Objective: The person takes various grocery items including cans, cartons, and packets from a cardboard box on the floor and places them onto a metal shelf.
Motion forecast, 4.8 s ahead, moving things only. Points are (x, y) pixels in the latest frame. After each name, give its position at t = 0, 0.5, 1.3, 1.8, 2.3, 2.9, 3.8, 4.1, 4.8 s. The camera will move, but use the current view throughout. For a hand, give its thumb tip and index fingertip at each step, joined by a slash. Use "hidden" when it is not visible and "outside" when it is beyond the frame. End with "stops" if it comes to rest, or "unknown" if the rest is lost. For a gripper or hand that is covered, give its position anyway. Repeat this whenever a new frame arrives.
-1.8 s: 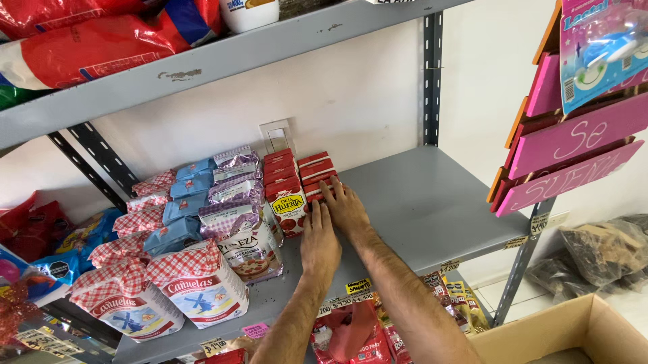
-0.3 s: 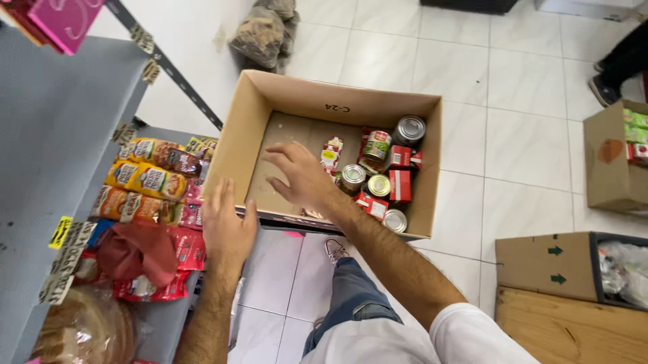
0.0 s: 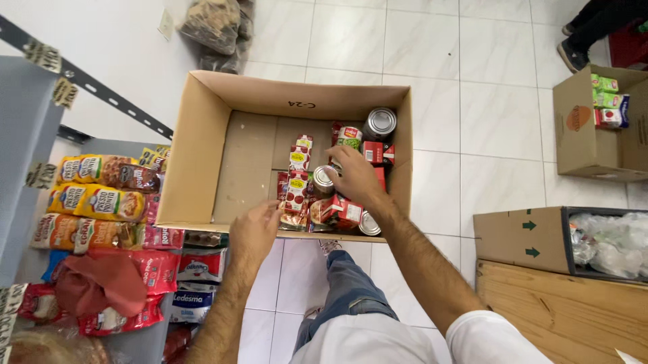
red Salsati tomato carton: (375, 153) (375, 153) (371, 150) (384, 124) (350, 97) (231, 147) outside outside outside
red Salsati tomato carton: (380, 180) (380, 180) (384, 185) (389, 184) (329, 148) (170, 246) outside outside outside
left hand: (281, 214)/(282, 203) (335, 200)/(336, 189) (377, 185)/(376, 180) (382, 206)/(382, 170) (341, 178)/(304, 133) (203, 271)/(133, 227) outside outside outside
right hand: (327, 171)/(326, 153) (376, 165)/(375, 147) (378, 169)/(378, 149) (384, 151)/(395, 123) (362, 97)/(378, 67) (261, 103)/(241, 108) outside outside outside

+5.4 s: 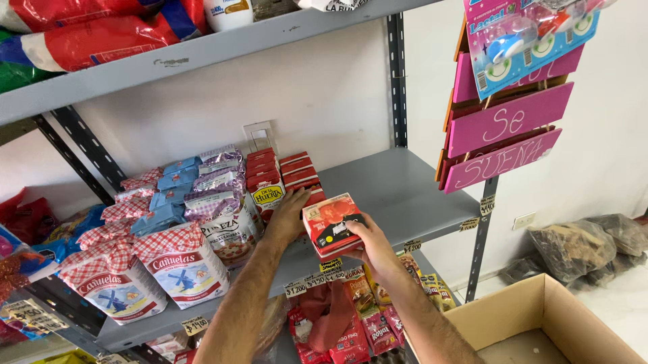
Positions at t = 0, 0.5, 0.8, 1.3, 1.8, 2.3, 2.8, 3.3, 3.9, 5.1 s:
red Salsati tomato carton: (334, 225) (327, 228) (320, 229) (309, 229) (308, 219) (309, 222) (317, 224) stops
left hand: (316, 224)/(310, 192) (321, 252)/(296, 200) (332, 247)/(304, 222) (333, 246)/(290, 210) (326, 241)/(290, 206) (317, 241)/(291, 202) (330, 245)/(310, 206) (371, 290)/(360, 248) outside outside
right hand: (347, 223)/(348, 214) (318, 231)/(326, 184) (305, 239)/(291, 199) (307, 250)/(293, 205) (305, 237)/(312, 190) (314, 225)/(302, 190) (329, 223)/(307, 194) (362, 273)/(360, 236) outside outside

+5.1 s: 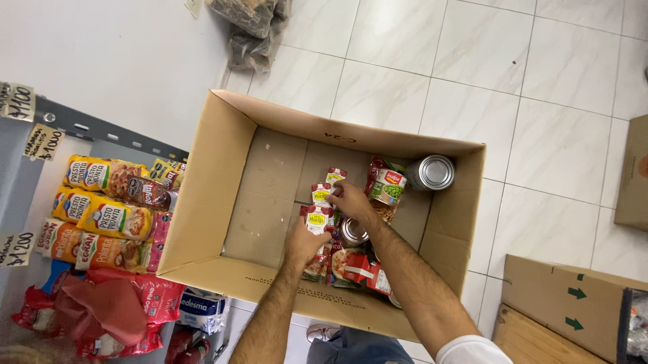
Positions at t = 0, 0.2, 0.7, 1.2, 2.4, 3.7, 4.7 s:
pair of small De la Huerta cartons: (318, 212) (313, 204) (320, 198) (323, 200) outside outside outside
small De la Huerta carton: (335, 178) (334, 179) (337, 176) (336, 176) outside outside outside
left hand: (333, 242)/(313, 227) (326, 224)/(310, 219) (335, 209)/(316, 201) (347, 209)/(325, 202) outside outside outside
right hand: (326, 198)/(333, 185) (330, 183)/(340, 171) (333, 181)/(343, 167) (326, 182)/(337, 172) outside outside outside

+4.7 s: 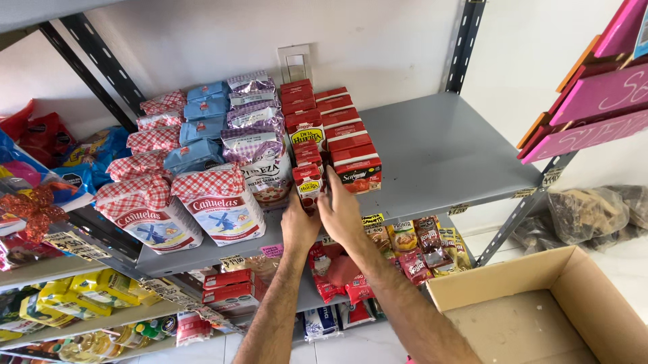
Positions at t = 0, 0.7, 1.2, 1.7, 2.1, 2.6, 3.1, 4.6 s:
left hand: (324, 202)/(301, 189) (318, 200)/(304, 183) (318, 204)/(308, 189) (319, 209)/(302, 191) (326, 197)/(300, 169) (342, 223)/(325, 187) (452, 319)/(453, 279) outside
right hand: (320, 198)/(324, 170) (314, 191)/(321, 168) (316, 193)/(320, 169) (314, 203)/(325, 166) (312, 181)/(312, 143) (341, 204)/(349, 166) (456, 321)/(490, 292) outside

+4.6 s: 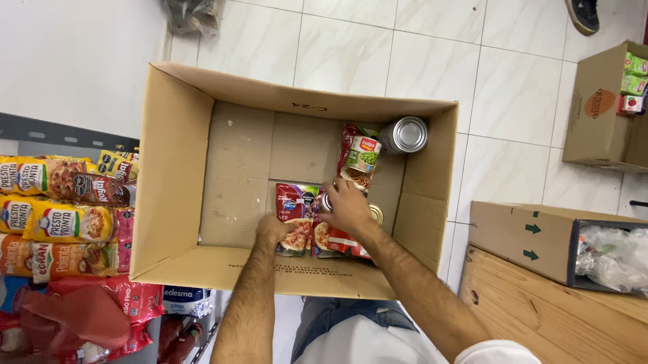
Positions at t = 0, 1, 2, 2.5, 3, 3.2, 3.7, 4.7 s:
silver-topped tin can: (327, 203) (314, 165) (314, 165) (314, 165) hidden hidden hidden hidden
red Arcor sauce pouch: (295, 217) (270, 210) (269, 215) (253, 210) (199, 275) (251, 280) (223, 347) outside
red Arcor sauce pouch: (323, 233) (318, 230) (309, 227) (287, 229) (265, 231) (261, 258) outside hidden
left hand: (295, 230)/(283, 224) (276, 219)/(271, 219) (274, 225)/(269, 223) (259, 227)/(254, 224) (217, 292)/(211, 278) (249, 297)/(226, 295) (229, 303)/(218, 308) outside
right hand: (320, 216)/(323, 185) (311, 205)/(303, 195) (298, 195)/(299, 196) (295, 217)/(298, 215) (274, 198)/(271, 197) (250, 225)/(248, 226) (165, 334)/(157, 346) outside

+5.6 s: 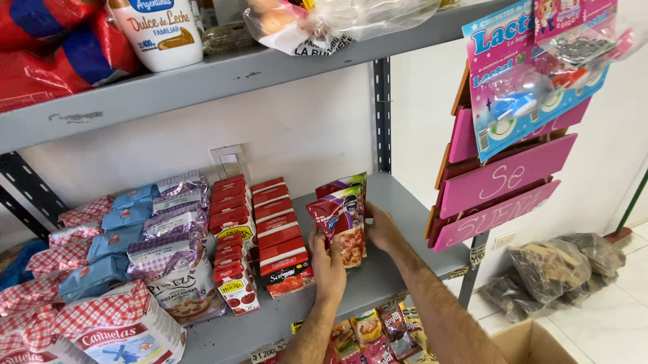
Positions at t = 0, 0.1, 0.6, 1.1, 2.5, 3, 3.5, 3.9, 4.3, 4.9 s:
red Arcor sauce pouch: (341, 226) (339, 226) (320, 211) (315, 198) (305, 187) (306, 189) (306, 189) (306, 189) hidden hidden
red Arcor sauce pouch: (342, 185) (339, 182) (317, 170) (306, 163) (297, 155) (300, 159) (300, 159) hidden hidden hidden
left hand: (336, 234)/(331, 232) (336, 232)/(330, 225) (326, 237)/(316, 225) (318, 225)/(292, 209) (348, 274)/(335, 247) (347, 262)/(329, 238) (369, 292)/(344, 254) outside outside outside
right hand: (352, 225)/(351, 212) (348, 217)/(348, 205) (330, 199)/(328, 196) (329, 201)/(327, 180) (312, 219)/(328, 180) (316, 218)/(334, 173) (354, 291)/(357, 251) outside outside outside

